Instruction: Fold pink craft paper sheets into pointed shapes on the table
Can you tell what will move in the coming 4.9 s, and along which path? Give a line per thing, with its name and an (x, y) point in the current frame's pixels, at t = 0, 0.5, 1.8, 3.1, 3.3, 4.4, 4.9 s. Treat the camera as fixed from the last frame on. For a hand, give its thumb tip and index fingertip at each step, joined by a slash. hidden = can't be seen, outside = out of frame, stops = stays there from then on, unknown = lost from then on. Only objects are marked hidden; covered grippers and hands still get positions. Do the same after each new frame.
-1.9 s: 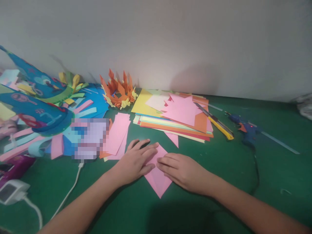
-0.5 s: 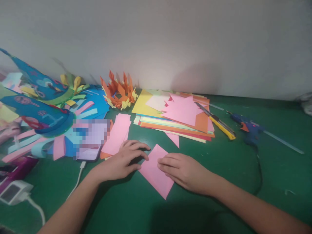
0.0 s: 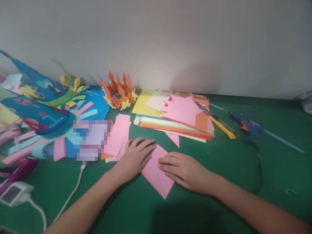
left hand: (150, 154)/(157, 147) (152, 157)/(160, 156) (149, 156)/(162, 151) (148, 156)/(162, 149) (147, 157)/(163, 149) (148, 157)/(162, 150) (151, 155)/(160, 148)
right hand: (166, 173)/(157, 168) (171, 152)/(171, 153) (175, 155)/(168, 155) (174, 157)/(168, 157) (173, 154)/(164, 151) (172, 150)/(171, 144) (167, 159)/(165, 154)

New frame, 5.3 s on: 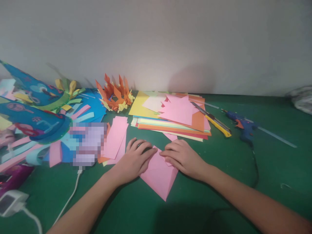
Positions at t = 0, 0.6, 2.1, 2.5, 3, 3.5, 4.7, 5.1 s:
left hand: (148, 157)/(158, 151) (155, 173)/(154, 154) (143, 154)/(149, 155) (145, 156)/(150, 156) (144, 157)/(151, 158) (144, 157)/(151, 158) (144, 158)/(151, 159) (146, 159)/(150, 161)
right hand: (166, 157)/(160, 156) (167, 156)/(156, 148) (172, 160)/(156, 152) (173, 160)/(157, 151) (172, 159)/(156, 150) (173, 160)/(156, 151) (173, 159)/(158, 149) (172, 159)/(158, 149)

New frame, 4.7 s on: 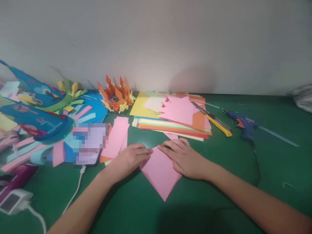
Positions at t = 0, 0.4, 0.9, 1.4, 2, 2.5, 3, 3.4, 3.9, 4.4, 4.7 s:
folded pink paper sheet: (161, 172) (161, 172) (161, 172) (161, 173) (161, 172) (162, 173) (162, 173) (162, 173) (163, 173) (164, 172) (161, 163)
left hand: (145, 158)/(152, 158) (147, 159)/(151, 161) (151, 154)/(158, 149) (145, 154)/(150, 156) (144, 154)/(142, 156) (156, 171)/(155, 161) (153, 161)/(158, 163) (154, 161)/(158, 160) (155, 179)/(157, 160) (155, 175)/(152, 166) (152, 166)/(148, 163)
right hand: (174, 158)/(159, 149) (173, 158)/(159, 149) (174, 159)/(158, 149) (173, 159)/(158, 149) (173, 160)/(158, 149) (174, 159)/(158, 150) (173, 160)/(158, 150) (173, 158)/(159, 147) (173, 156)/(158, 147) (172, 159)/(164, 138) (175, 151)/(170, 142)

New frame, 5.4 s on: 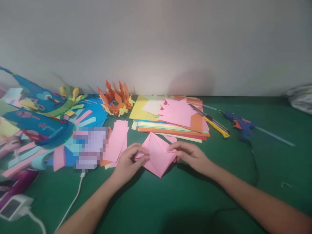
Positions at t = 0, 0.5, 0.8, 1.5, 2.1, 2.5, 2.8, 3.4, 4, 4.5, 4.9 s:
folded pink paper sheet: (157, 155) (159, 158) (158, 158) (159, 166) stops
left hand: (148, 156)/(148, 156) (149, 159)/(149, 158) (147, 159)/(146, 158) (145, 178)/(154, 175) (157, 175)/(156, 147) (157, 177)/(155, 148) (151, 172)/(155, 149) (136, 164)/(142, 171) (161, 187)/(159, 177) (161, 195)/(163, 171) (160, 196)/(157, 173)
right hand: (175, 154)/(169, 152) (170, 156)/(174, 150) (167, 160)/(169, 158) (174, 158)/(169, 165) (167, 162)/(161, 161) (167, 162)/(162, 160) (170, 163)/(172, 166) (166, 169)/(171, 169) (162, 198)/(168, 174) (167, 189)/(164, 170) (169, 181)/(165, 169)

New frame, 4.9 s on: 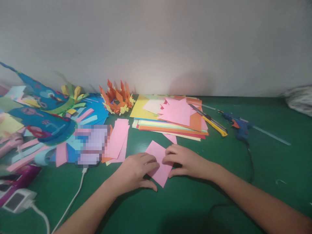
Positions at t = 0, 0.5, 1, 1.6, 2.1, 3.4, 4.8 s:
folded pink paper sheet: (158, 162) (158, 159) (156, 152) stops
left hand: (160, 190)/(157, 170) (157, 174)/(157, 171) (146, 156)/(146, 150) (141, 157)/(145, 161) (136, 159)/(145, 162) (151, 150)/(149, 148) (151, 156)/(153, 159)
right hand: (168, 177)/(165, 166) (169, 169)/(164, 164) (166, 153)/(160, 146) (167, 151)/(162, 152) (170, 152)/(161, 152) (167, 151)/(162, 150) (164, 155)/(162, 158)

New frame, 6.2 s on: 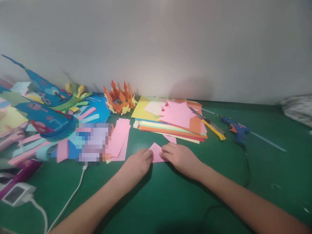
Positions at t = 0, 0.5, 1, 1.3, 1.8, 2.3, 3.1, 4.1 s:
folded pink paper sheet: (156, 154) (158, 154) (163, 153) (164, 157) (162, 160) (170, 140) (177, 141) (182, 142)
left hand: (148, 159)/(151, 161) (154, 161)/(154, 161) (159, 162)/(159, 161) (167, 149)/(171, 149) (174, 148)/(175, 148) (171, 131)/(171, 131) (175, 144)/(174, 145) (166, 156)/(173, 149)
right hand: (163, 155)/(164, 158) (171, 157)/(165, 154) (172, 163)/(162, 159) (170, 168)/(163, 165) (170, 168)/(161, 163) (180, 150)/(171, 146) (179, 140)/(179, 143) (186, 130)/(182, 127)

